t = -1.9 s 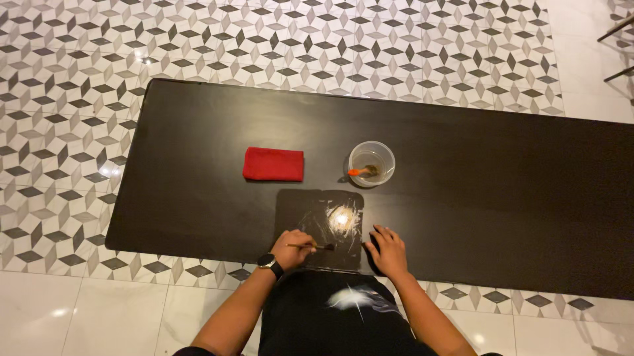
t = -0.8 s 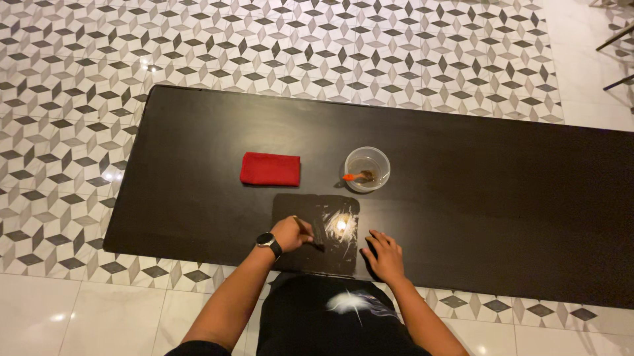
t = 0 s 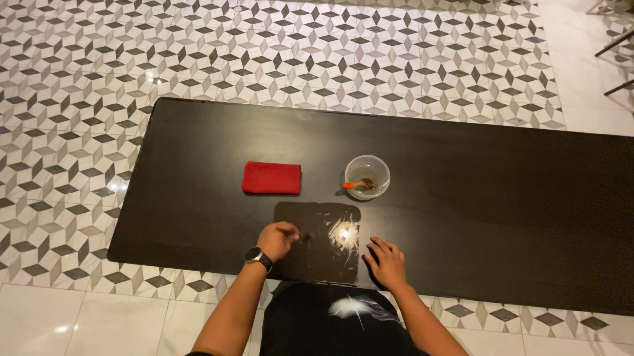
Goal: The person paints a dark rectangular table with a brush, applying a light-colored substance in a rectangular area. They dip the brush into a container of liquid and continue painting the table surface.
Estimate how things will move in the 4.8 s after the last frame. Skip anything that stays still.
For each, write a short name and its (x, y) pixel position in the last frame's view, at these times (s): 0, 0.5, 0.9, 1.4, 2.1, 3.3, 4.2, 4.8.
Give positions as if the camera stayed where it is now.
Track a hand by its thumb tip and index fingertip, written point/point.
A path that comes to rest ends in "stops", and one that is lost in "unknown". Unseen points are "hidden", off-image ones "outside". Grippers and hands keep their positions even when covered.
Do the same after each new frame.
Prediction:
long wooden brush with black bristles: (292, 234) (299, 243) (298, 236) (302, 240) (320, 233) (297, 242) (297, 234) (300, 239)
left hand: (297, 237)/(296, 235) (303, 244)/(302, 241) (303, 241)/(302, 239) (305, 241)/(305, 238) (323, 237)/(322, 234) (299, 241)/(299, 238) stops

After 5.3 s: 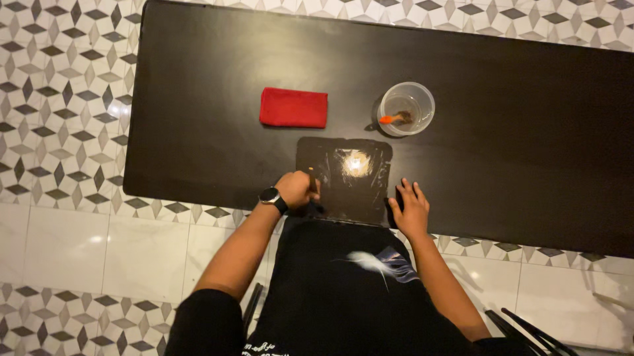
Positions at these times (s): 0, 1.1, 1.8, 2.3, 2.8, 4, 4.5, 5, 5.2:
long wooden brush with black bristles: (314, 187) (337, 145) (358, 116) (356, 114) (365, 111) (366, 97) stops
left hand: (319, 189)/(318, 186) (344, 156)/(342, 153) (354, 123)/(353, 118) (354, 121)/(356, 121) (367, 148)/(363, 115) stops
right hand: (391, 199)/(398, 187) (389, 200)/(393, 190) (369, 152)/(377, 138) (400, 129)/(404, 128) (408, 137)/(402, 138) (387, 143)/(388, 130) (394, 149)/(383, 129) (395, 145)/(383, 128) (392, 141)/(385, 127)

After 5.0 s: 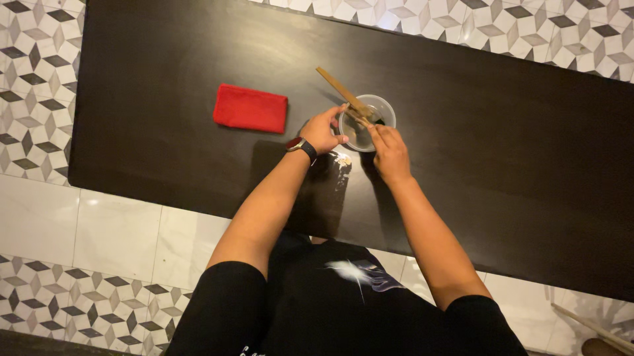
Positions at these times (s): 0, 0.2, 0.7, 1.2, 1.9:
wide brush with orange-tipped handle: (367, 125) (368, 124) (366, 132) (362, 139) (396, 185)
left hand: (345, 141)/(344, 106) (345, 140)/(344, 105) (345, 135)/(341, 102) (344, 130)/(338, 97) (226, 144)/(227, 149)
right hand: (381, 144)/(370, 125) (379, 138)/(372, 123) (370, 130)/(365, 130) (370, 133)/(364, 132) (427, 174)/(417, 158)

